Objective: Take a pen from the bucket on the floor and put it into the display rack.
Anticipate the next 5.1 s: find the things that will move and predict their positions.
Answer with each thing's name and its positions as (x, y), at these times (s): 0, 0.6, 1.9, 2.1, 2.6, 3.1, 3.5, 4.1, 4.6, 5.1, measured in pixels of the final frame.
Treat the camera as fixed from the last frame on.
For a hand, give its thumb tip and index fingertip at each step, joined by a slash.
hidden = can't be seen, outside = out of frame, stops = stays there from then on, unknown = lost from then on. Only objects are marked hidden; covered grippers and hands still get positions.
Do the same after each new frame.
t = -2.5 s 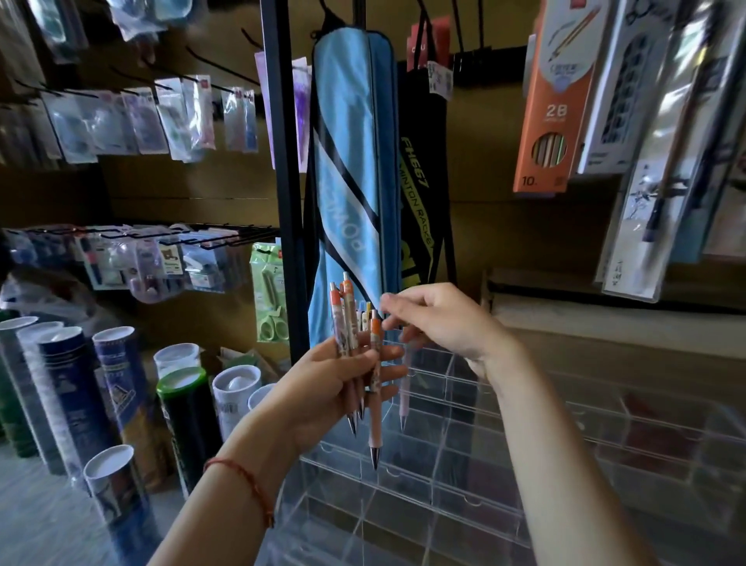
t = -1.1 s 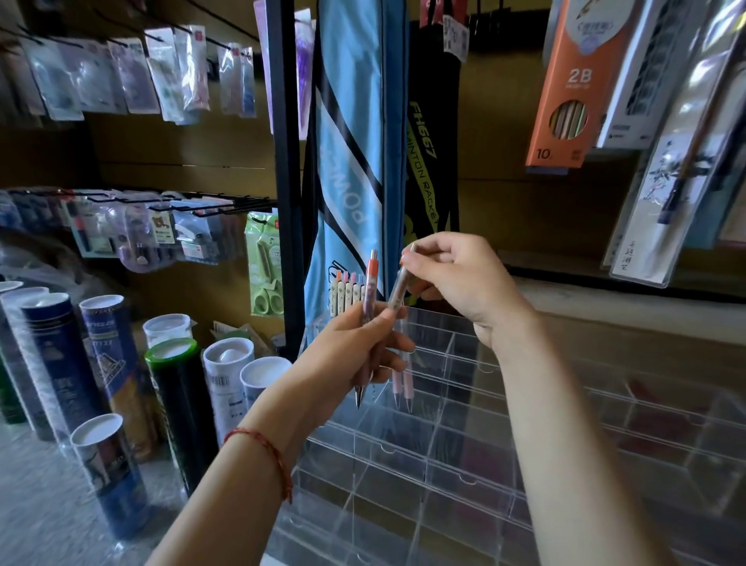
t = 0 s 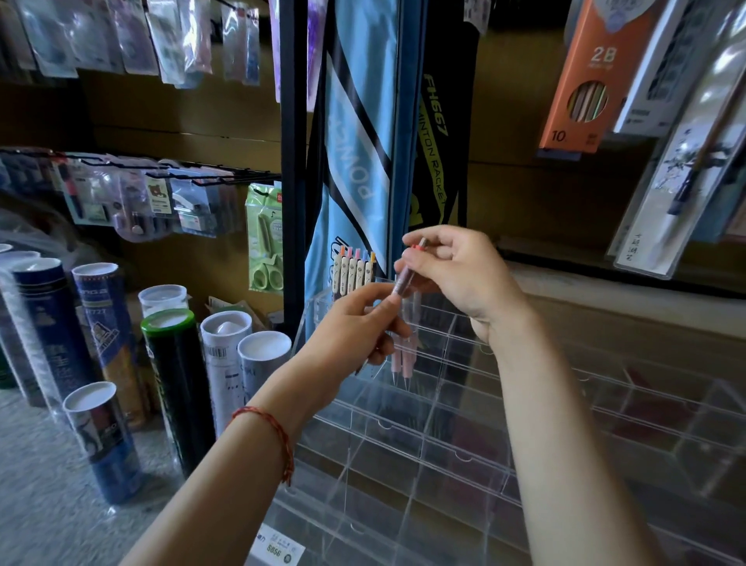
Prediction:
pink pen with coral top: (402, 284) (438, 324) hidden hidden hidden hidden (434, 362) stops
white click pen: hidden hidden outside outside outside outside (167, 409) (550, 208) (475, 308) (470, 341)
white click pen: hidden hidden outside outside outside outside (151, 412) (450, 244) (436, 278) (436, 280)
left hand: (397, 294)/(416, 292) (366, 328)/(383, 334) outside outside outside outside (165, 437)/(180, 454) (454, 255)/(458, 271) (450, 284)/(459, 274) (448, 282)/(460, 275)
right hand: (405, 251)/(400, 237) (438, 264)/(437, 255) outside outside outside outside (174, 379)/(173, 388) (573, 169)/(597, 143) (469, 264)/(468, 240) (466, 269)/(460, 277)

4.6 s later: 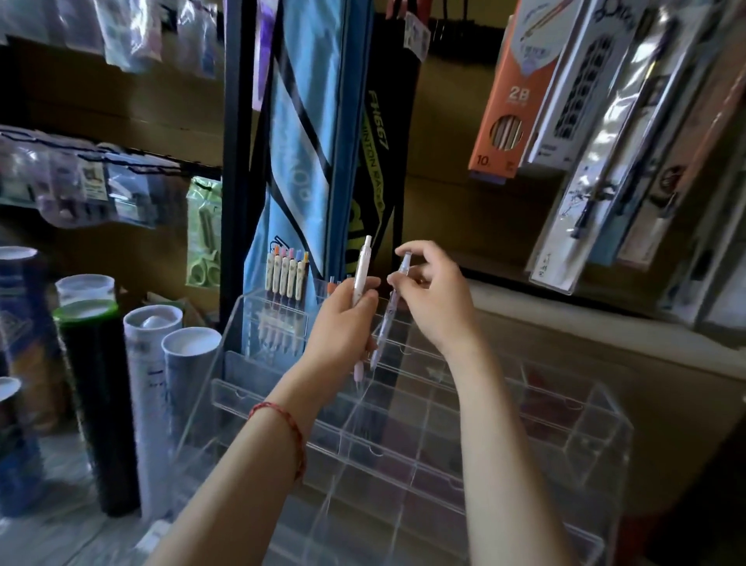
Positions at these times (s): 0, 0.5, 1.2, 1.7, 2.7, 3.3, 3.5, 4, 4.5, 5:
white click pen: (390, 309) (387, 341) (388, 339) (366, 337) stops
white click pen: (360, 280) (359, 282) (365, 281) (345, 241) (408, 283) (389, 336) (388, 335) (377, 340) stops
left hand: (372, 287)/(383, 278) (370, 285)/(383, 279) (372, 290)/(384, 282) (357, 248)/(369, 251) (352, 303)/(373, 269) (347, 318)/(381, 280) (343, 316)/(380, 278) (227, 368)/(257, 371) outside outside
right hand: (393, 269)/(393, 247) (392, 274)/(387, 281) (383, 323)/(401, 325) (402, 228)/(396, 223) (411, 254)/(415, 216) (384, 323)/(386, 313) (383, 320)/(389, 313) (252, 302)/(235, 293) outside outside

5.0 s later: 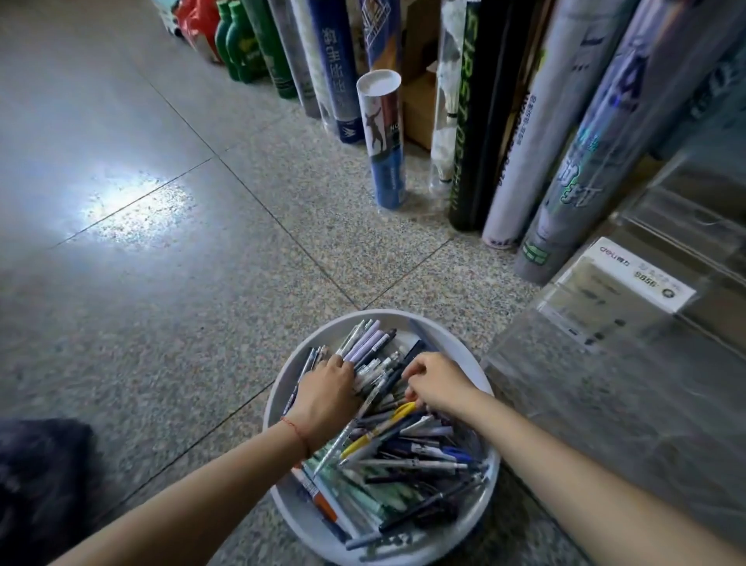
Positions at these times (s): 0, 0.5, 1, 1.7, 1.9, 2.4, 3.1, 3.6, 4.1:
left hand: (357, 383)/(348, 373) (345, 380)/(344, 382) (369, 380)/(355, 393) unknown
right hand: (415, 378)/(401, 382) (403, 384)/(391, 392) (389, 360)/(384, 359) unknown

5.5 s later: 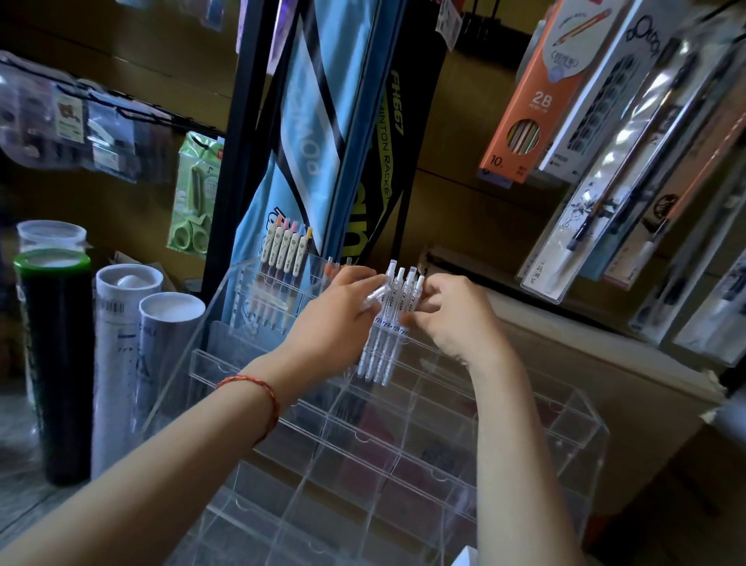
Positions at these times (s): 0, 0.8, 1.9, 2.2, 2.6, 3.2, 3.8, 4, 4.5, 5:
white click pen: (372, 299) (431, 276) (423, 299) (435, 289) (418, 324) (413, 332) (347, 408) hidden hidden hidden
left hand: (378, 291)/(390, 266) (430, 277)/(441, 304) (378, 309)/(387, 258) (376, 316)/(389, 261) (373, 319)/(387, 260) (359, 319)/(387, 260) (119, 484)/(130, 475) outside outside outside
right hand: (394, 314)/(405, 303) (427, 237)/(441, 235) (418, 281)/(428, 264) (451, 251)/(458, 241) (418, 281)/(423, 273) (401, 319)/(411, 306) (21, 506)/(13, 484) outside outside outside

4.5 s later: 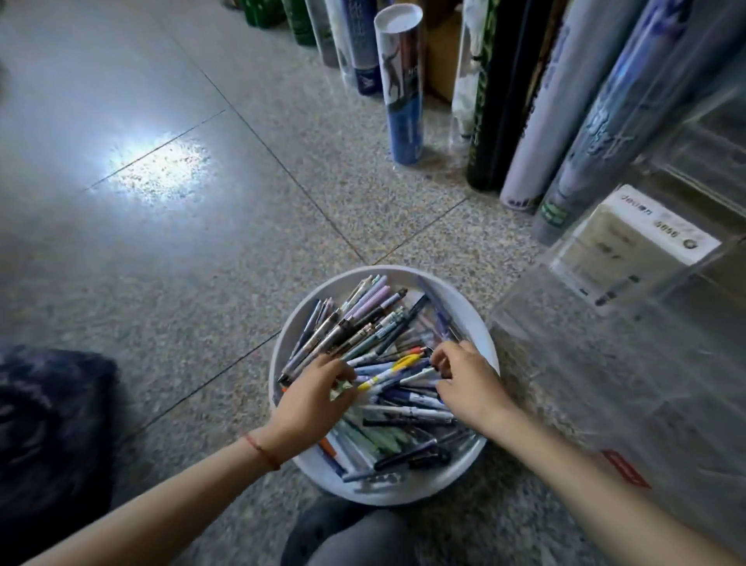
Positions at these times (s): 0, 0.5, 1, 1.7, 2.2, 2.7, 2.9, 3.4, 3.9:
yellow and white pen: (385, 373) (393, 372) (391, 378) (458, 366) (418, 390) (440, 382) (436, 379) (472, 301) hidden
orange and white pen: (317, 436) (317, 436) (317, 436) (317, 436) (317, 436) (319, 436) (321, 436) (373, 236) hidden
left hand: (358, 388)/(354, 381) (380, 378)/(372, 374) (388, 414)/(383, 420) (398, 382)/(410, 367) (304, 408)/(297, 416) (305, 400)/(307, 410) (308, 389)/(304, 396) (310, 130)/(322, 126) unknown
right hand: (438, 377)/(430, 362) (429, 358)/(427, 349) (381, 361)/(383, 369) (455, 339)/(454, 327) (414, 360)/(415, 350) (438, 353)/(436, 341) (434, 349)/(431, 335) (455, 221)/(438, 218) unknown

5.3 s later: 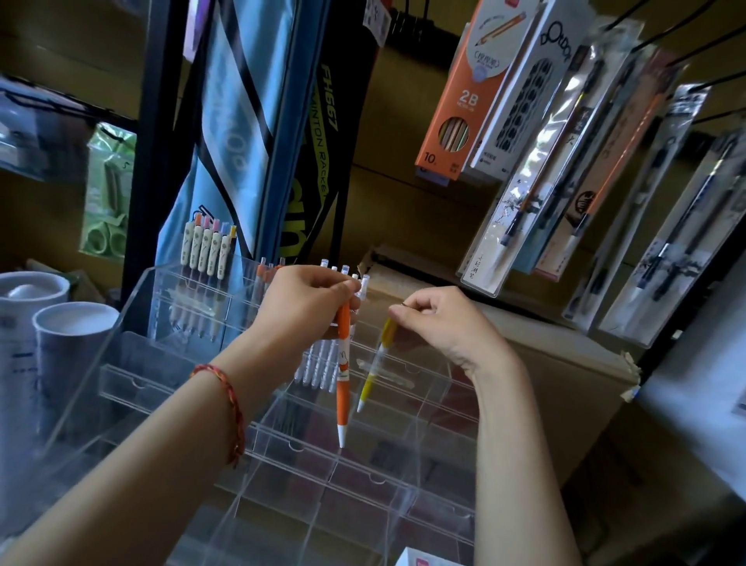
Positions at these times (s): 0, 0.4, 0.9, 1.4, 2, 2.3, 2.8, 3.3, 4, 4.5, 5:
yellow and white pen: (378, 358) (391, 329) (383, 334) (382, 348) (382, 348) (382, 348) (382, 348) (382, 348) (382, 348) hidden hidden
orange and white pen: (343, 368) (351, 394) (333, 404) (357, 372) (411, 316) (434, 301) (406, 305) (398, 327) (331, 396) hidden hidden
left hand: (353, 279)/(364, 286) (375, 317)/(386, 289) (374, 323)/(387, 287) (369, 289)/(375, 283) (401, 228)/(395, 229) (389, 219)/(402, 220) (370, 338)/(394, 291) (367, 341)/(394, 287) (36, 495)/(73, 491) unknown
right hand: (382, 307)/(386, 327) (416, 270)/(397, 277) (381, 283)/(390, 287) (398, 262)/(397, 274) (383, 300)/(378, 279) (418, 275)/(417, 243) (407, 277)/(407, 263) (388, 303)/(396, 313) outside outside outside

